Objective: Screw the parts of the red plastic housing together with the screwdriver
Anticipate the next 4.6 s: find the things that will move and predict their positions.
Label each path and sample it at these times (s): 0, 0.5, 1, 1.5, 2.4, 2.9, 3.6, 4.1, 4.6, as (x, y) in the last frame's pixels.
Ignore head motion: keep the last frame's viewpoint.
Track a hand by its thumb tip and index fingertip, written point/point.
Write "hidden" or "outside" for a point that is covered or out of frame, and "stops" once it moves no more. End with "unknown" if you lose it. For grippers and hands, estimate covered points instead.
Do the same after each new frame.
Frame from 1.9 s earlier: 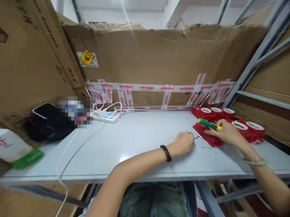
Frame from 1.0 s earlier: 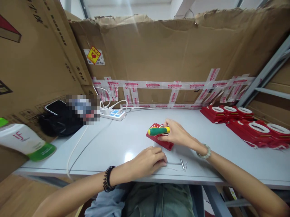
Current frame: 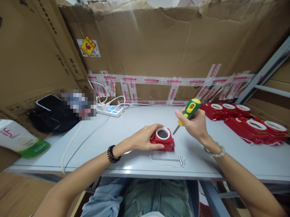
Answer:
green and yellow screwdriver: (187, 114) (184, 115) (181, 113) (180, 112) (174, 112) stops
right hand: (175, 111)/(182, 118) (174, 112)/(180, 116) (171, 111)/(178, 116) (170, 111)/(178, 116) (167, 106)/(171, 101) (165, 103)/(174, 106) (167, 105)/(170, 105) (169, 105)/(171, 104) (170, 109)/(171, 106)

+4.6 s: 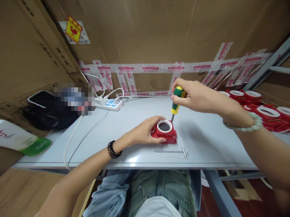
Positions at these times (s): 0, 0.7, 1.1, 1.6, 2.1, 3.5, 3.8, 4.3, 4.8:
green and yellow screwdriver: (176, 102) (177, 101) (177, 100) (180, 98) (179, 99) (182, 99) (179, 99) stops
right hand: (172, 99)/(173, 96) (171, 101)/(173, 94) (170, 99)/(176, 91) (172, 94)/(178, 86) (170, 99)/(176, 88) (172, 102)/(173, 90) (171, 101)/(179, 99) (169, 100)/(173, 100) (169, 101)/(180, 99)

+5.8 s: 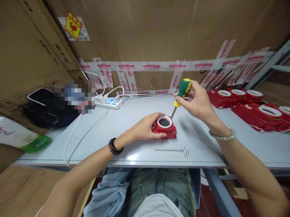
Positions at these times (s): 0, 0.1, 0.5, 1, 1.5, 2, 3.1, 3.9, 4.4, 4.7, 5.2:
green and yellow screwdriver: (181, 95) (182, 95) (182, 94) (195, 91) (189, 100) (184, 107) stops
small metal screw: hidden hidden hidden (170, 122) (167, 134) (165, 145) stops
left hand: (167, 136)/(167, 117) (167, 136)/(168, 117) (167, 137)/(167, 117) (170, 125)/(169, 116) (176, 153)/(167, 147) (167, 135)/(169, 116) stops
right hand: (175, 99)/(181, 87) (174, 100)/(182, 90) (171, 99)/(181, 91) (182, 93)/(192, 80) (179, 105)/(188, 94) (175, 112)/(184, 103) (175, 105)/(178, 95) (178, 103)/(179, 97) (176, 100)/(174, 93) (175, 108)/(172, 93) (172, 106)/(172, 97)

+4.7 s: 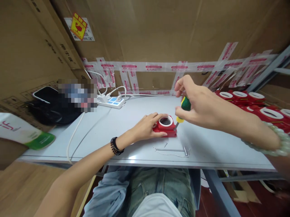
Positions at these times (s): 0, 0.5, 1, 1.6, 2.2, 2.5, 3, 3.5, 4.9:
right hand: (177, 108)/(175, 94) (175, 106)/(175, 97) (178, 102)/(177, 88) (180, 108)/(178, 99) (177, 101)/(181, 90) (182, 107)/(181, 91) (179, 109)/(179, 96) (181, 106)/(185, 92) (181, 112)/(184, 96)

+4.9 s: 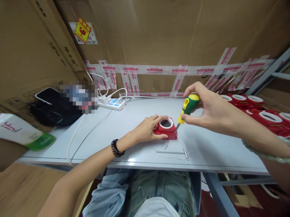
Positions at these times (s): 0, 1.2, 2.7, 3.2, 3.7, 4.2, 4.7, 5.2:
green and yellow screwdriver: (187, 108) (182, 130) (184, 108) (182, 110) (178, 114) (175, 116) (177, 116) (176, 114)
left hand: (168, 137)/(170, 119) (168, 138)/(170, 119) (163, 138)/(166, 112) (164, 141)/(167, 110) (163, 140)/(166, 111) stops
right hand: (182, 115)/(185, 99) (175, 131)/(175, 133) (175, 102)/(182, 93) (174, 105)/(182, 98) (169, 106)/(174, 107) (167, 114)/(170, 113) (173, 116)/(174, 115) (169, 116)/(168, 113)

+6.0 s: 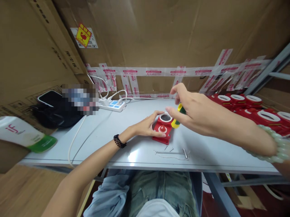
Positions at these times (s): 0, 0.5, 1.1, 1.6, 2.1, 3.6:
right hand: (169, 111)/(171, 98) (173, 113)/(171, 105) (173, 118)/(171, 110) (170, 114)/(170, 111) (174, 115)/(169, 111) (171, 117)/(171, 110)

